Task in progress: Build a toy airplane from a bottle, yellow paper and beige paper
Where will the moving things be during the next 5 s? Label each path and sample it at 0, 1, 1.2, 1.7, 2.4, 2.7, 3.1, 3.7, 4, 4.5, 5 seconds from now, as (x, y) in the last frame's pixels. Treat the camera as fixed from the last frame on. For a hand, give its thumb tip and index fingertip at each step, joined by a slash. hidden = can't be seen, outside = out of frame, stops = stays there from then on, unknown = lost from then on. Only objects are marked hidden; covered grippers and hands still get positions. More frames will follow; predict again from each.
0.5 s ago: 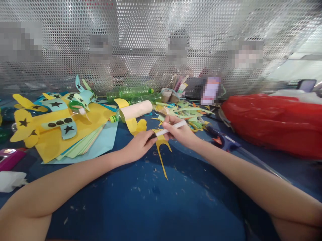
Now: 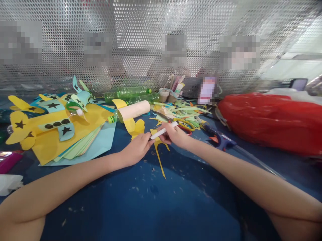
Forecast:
red and yellow handled scissors: (182, 128) (182, 128) (177, 125) (179, 119) (177, 115) (167, 120) (166, 120) (159, 125) (159, 124) stops
small yellow paper piece: (159, 141) (159, 137) (158, 138) (157, 138) (154, 123) (152, 124) (145, 127) (139, 116) (142, 118) stops
left hand: (154, 138)/(148, 144) (160, 147)/(160, 142) (160, 147)/(159, 144) (156, 145)/(154, 138) (150, 131)/(145, 115) (151, 126)/(148, 121) (146, 122)/(147, 128) (142, 110)/(141, 120) (144, 113)/(143, 123) (146, 115)/(146, 123) (144, 113)/(144, 119)
right hand: (158, 122)/(166, 140) (177, 118)/(179, 114) (180, 127)/(181, 125) (174, 124)/(182, 125) (156, 120)/(160, 121) (150, 133)/(160, 129) (161, 118)/(158, 131) (158, 127)/(160, 137) (158, 128)/(161, 137) (157, 126)/(163, 136) (156, 126)/(166, 136)

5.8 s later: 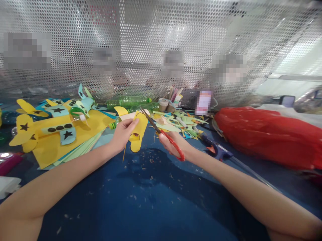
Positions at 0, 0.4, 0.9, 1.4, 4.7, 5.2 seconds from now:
small yellow paper piece: (140, 125) (139, 123) (136, 123) (138, 119) (132, 114) (131, 113)
left hand: (140, 119)/(139, 129) (140, 118)/(141, 122) (133, 114)/(132, 114) (153, 128)/(153, 136) (139, 118)/(137, 133) (137, 117)/(135, 133)
right hand: (155, 133)/(166, 143) (155, 134)/(167, 143) (155, 133)/(166, 143) (160, 135)/(164, 151) unknown

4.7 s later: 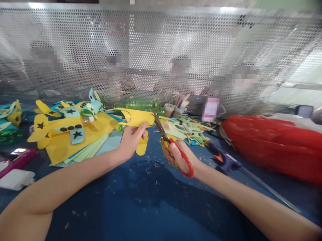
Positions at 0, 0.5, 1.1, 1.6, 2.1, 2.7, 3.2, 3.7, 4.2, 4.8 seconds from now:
small yellow paper piece: (140, 118) (139, 117) (137, 115) (135, 115) (139, 117) (141, 119) (141, 119) (143, 121) (147, 126) (149, 128)
left hand: (147, 122)/(143, 137) (145, 121)/(142, 136) (140, 119)/(138, 130) (141, 118)/(139, 129) (147, 121)/(143, 132) (149, 124)/(145, 132) (149, 124)/(146, 132) (146, 118)/(145, 126) (150, 124)/(148, 130) (150, 125)/(150, 132)

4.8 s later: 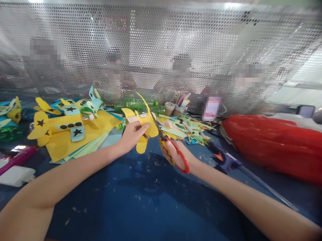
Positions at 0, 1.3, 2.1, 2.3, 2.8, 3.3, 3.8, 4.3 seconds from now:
right hand: (163, 139)/(168, 153) (164, 137)/(162, 155) (163, 138)/(162, 155) (164, 137)/(164, 155) (161, 138)/(169, 152) (163, 138)/(171, 151) (162, 140)/(171, 151) (163, 140)/(170, 157)

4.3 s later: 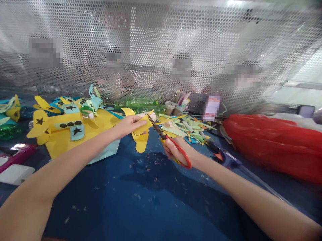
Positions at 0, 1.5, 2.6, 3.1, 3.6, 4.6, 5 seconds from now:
red and yellow handled scissors: (165, 137) (165, 137) (176, 127) (175, 130) (176, 131) (173, 130) (173, 131)
small yellow paper piece: (144, 125) (145, 128) (150, 140) (151, 136) (151, 132) (159, 101) (161, 113)
left hand: (148, 122)/(147, 128) (150, 124)/(149, 131) (153, 142)/(155, 130) (154, 136)/(153, 127) (155, 132)/(154, 133) (160, 100)/(162, 104) (162, 113)/(165, 114)
right hand: (163, 139)/(169, 156) (161, 140)/(170, 153) (161, 133)/(168, 136) (157, 142)/(166, 137) (158, 138)/(166, 138) (171, 129)/(162, 137) (174, 128)/(166, 140)

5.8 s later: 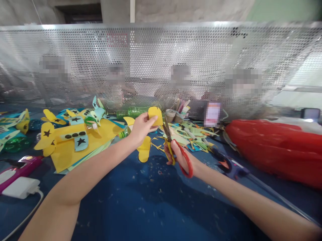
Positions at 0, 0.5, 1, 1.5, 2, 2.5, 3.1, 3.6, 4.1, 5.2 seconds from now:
small yellow paper piece: (155, 116) (157, 119) (158, 119) (158, 120) (158, 120) (157, 120) (158, 121) (160, 123) stops
left hand: (157, 117)/(158, 115) (159, 118)/(160, 118) (160, 119)/(161, 120) (160, 120)/(161, 120) (160, 120)/(162, 120) (161, 120)/(162, 120) (161, 120)/(163, 122) (166, 123)/(165, 122) (166, 124)/(165, 125) (167, 125)/(166, 126)

